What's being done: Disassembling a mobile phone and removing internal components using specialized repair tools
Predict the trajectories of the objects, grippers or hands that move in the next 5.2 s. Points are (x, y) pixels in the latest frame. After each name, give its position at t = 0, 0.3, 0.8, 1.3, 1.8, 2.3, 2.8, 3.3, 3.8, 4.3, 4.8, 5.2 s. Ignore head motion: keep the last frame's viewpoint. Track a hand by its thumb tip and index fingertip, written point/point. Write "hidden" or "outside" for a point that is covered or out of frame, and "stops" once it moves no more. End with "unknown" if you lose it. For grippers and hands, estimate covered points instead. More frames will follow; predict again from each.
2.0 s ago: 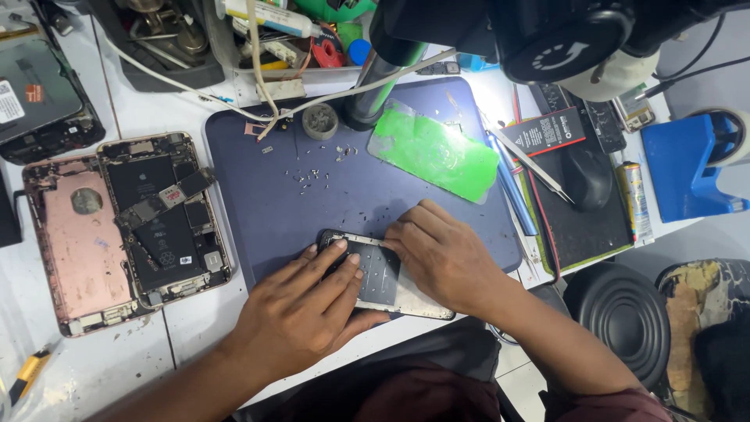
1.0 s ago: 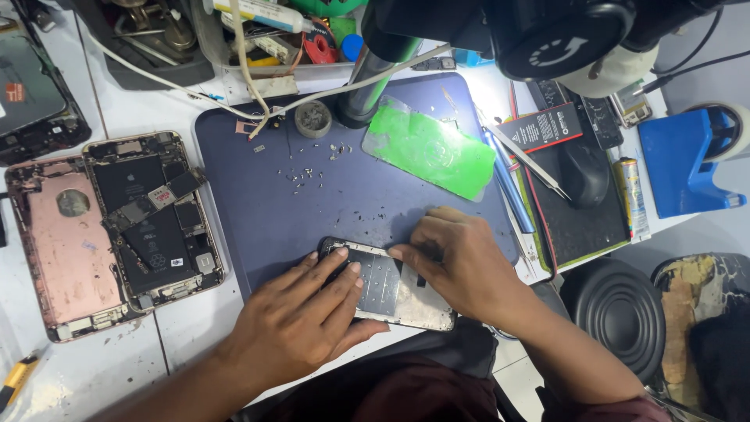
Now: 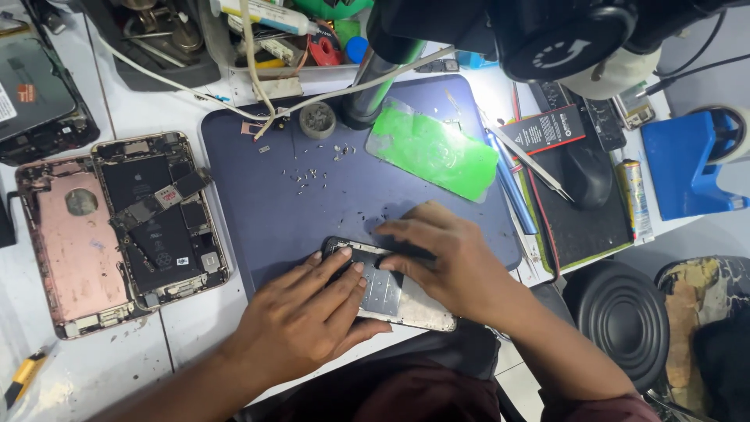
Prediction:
long metal tweezers: (530, 163) (530, 163) (530, 163) (530, 163) (535, 163) (569, 161) (488, 223) (478, 290) (477, 283) (468, 282) (468, 283) (441, 277)
right hand: (381, 268)/(376, 229) (383, 244)/(381, 245) (391, 256)/(402, 248) (363, 242)/(417, 255) (527, 172)/(536, 163) (561, 202)/(579, 207) (453, 275)/(477, 210) (421, 274)/(433, 270) (406, 281)/(405, 266) (404, 272)/(393, 258) (405, 273)/(391, 261) (383, 268)/(370, 258)

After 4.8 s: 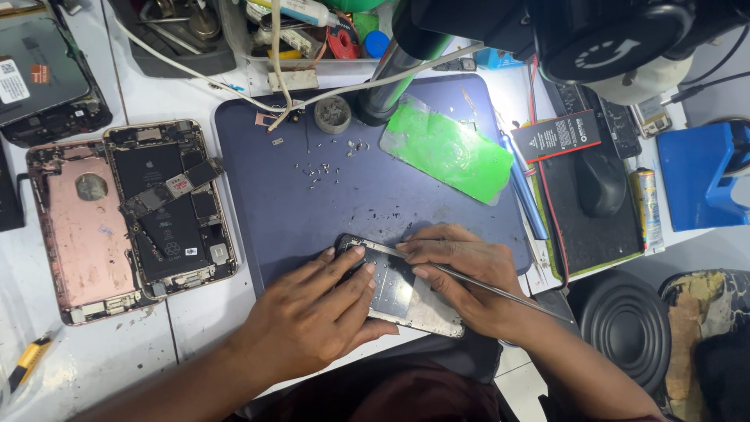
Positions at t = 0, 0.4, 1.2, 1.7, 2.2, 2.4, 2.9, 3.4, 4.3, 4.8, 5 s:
long metal tweezers: (485, 286) (459, 279) (434, 255) (480, 281) (480, 278) (477, 280) (513, 277) (636, 243) (546, 176) stops
left hand: (404, 330)/(369, 286) (404, 328)/(371, 284) (404, 332)/(368, 284) (403, 327)/(370, 283) (403, 327)/(369, 282) (403, 327)/(369, 283) (405, 288)/(378, 260) (362, 223)/(388, 215) (384, 324)/(344, 274) stops
right hand: (419, 273)/(404, 260) (397, 267)/(385, 256) (369, 255)/(357, 245) (415, 270)/(402, 255) (414, 265)/(399, 255) (410, 265)/(396, 253) (430, 277)/(429, 262) (542, 229)/(526, 230) (404, 252)/(430, 260) (371, 239)/(437, 252) (359, 234)/(420, 253)

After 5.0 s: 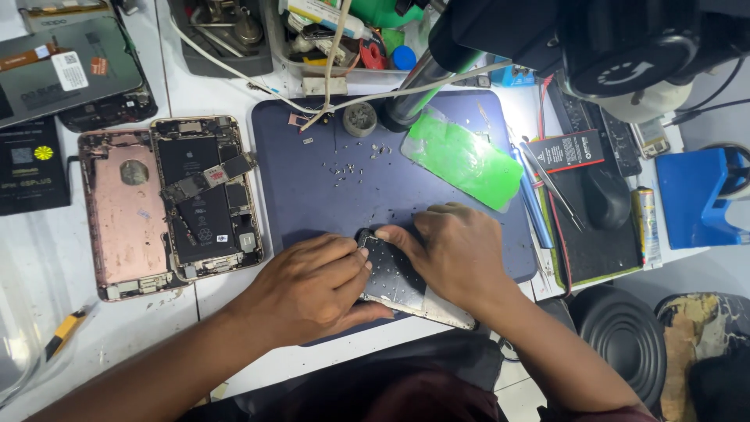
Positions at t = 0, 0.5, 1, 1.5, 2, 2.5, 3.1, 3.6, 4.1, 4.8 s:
long metal tweezers: (552, 186) (552, 186) (552, 186) (552, 186) (552, 186) (552, 186) (552, 186) (549, 184) (558, 216) (498, 271)
right hand: (378, 231)/(434, 252) (422, 231)/(430, 238) (391, 237)/(432, 251) (369, 219)/(418, 241) (379, 233)/(373, 224) (439, 227)/(455, 237) (428, 218)/(444, 223) (563, 190)/(578, 185) (567, 259)/(562, 252) (444, 261)/(435, 251)

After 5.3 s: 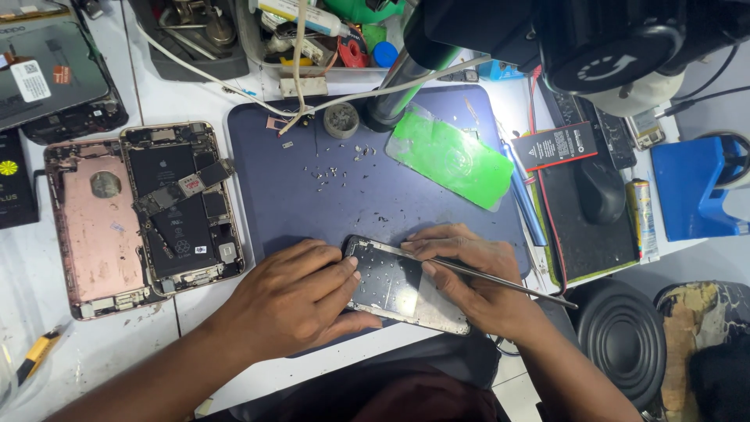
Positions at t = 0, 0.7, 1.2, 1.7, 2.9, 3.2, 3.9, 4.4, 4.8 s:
long metal tweezers: (490, 279) (481, 279) (475, 276) (461, 265) (434, 223) (436, 219) (478, 220) (591, 199) (585, 180)
left hand: (387, 327)/(355, 279) (385, 325)/(356, 277) (384, 327)/(356, 276) (383, 323)/(355, 273) (383, 319)/(355, 279) (381, 321)/(355, 281) (396, 257)/(378, 234) (365, 208)/(332, 217) (404, 333)/(385, 244)
right hand: (424, 266)/(409, 255) (420, 266)/(399, 255) (416, 264)/(398, 257) (403, 257)/(384, 249) (370, 241)/(355, 234) (375, 240)/(362, 232) (409, 242)/(396, 231) (506, 237)/(505, 239) (567, 210)/(595, 234)

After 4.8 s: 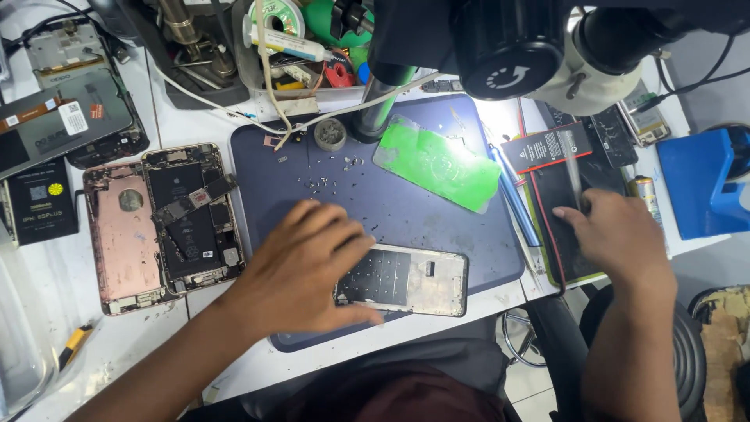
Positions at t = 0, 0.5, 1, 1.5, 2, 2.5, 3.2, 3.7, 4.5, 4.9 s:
black and silver phone frame: (400, 279) (385, 256) (365, 210) (363, 206) (385, 254) (405, 274) stops
long metal tweezers: (575, 178) (553, 187) stops
left hand: (384, 326)/(368, 244) (364, 310)/(334, 225) (349, 268)/(290, 192) (346, 262)/(291, 193) (370, 299)/(337, 235) (384, 311)/(370, 258) (385, 304)/(356, 257) (384, 310)/(356, 261) (385, 307)/(353, 263) (379, 301)/(357, 264)
right hand: (558, 209)/(589, 232) (480, 227)/(467, 170) (381, 253)/(421, 138) (377, 197)/(398, 139) (426, 179)/(436, 174) (405, 252)/(410, 239) (366, 233)/(416, 238) (350, 219)/(403, 238) (350, 229)/(384, 236) (363, 214)/(370, 219)

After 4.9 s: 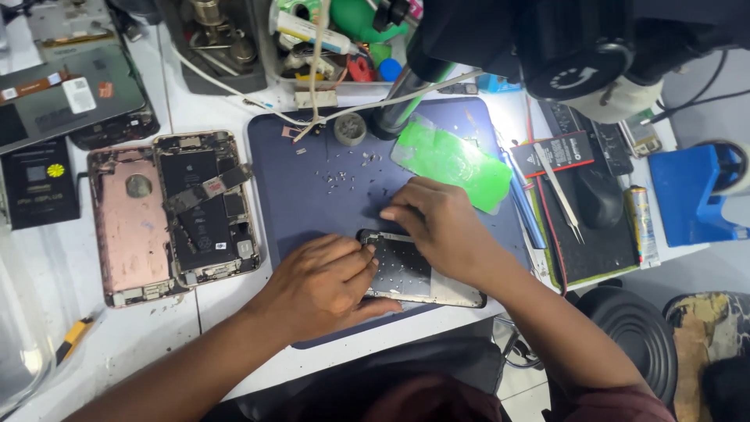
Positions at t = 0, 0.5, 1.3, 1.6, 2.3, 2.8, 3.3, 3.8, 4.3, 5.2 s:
left hand: (402, 298)/(379, 261) (400, 296)/(375, 262) (399, 298)/(376, 264) (400, 295)/(375, 263) (399, 300)/(375, 265) (400, 301)/(374, 268) (397, 296)/(371, 272) (400, 298)/(373, 271) (407, 308)/(372, 258) (389, 303)/(388, 227)
right hand: (385, 210)/(390, 215) (372, 234)/(377, 231) (362, 228)/(359, 227) (365, 233)/(361, 231) (381, 214)/(385, 215) (379, 221)/(382, 213) (358, 231)/(354, 237) (379, 228)/(382, 234) (405, 200)/(414, 199) (523, 212)/(528, 193)

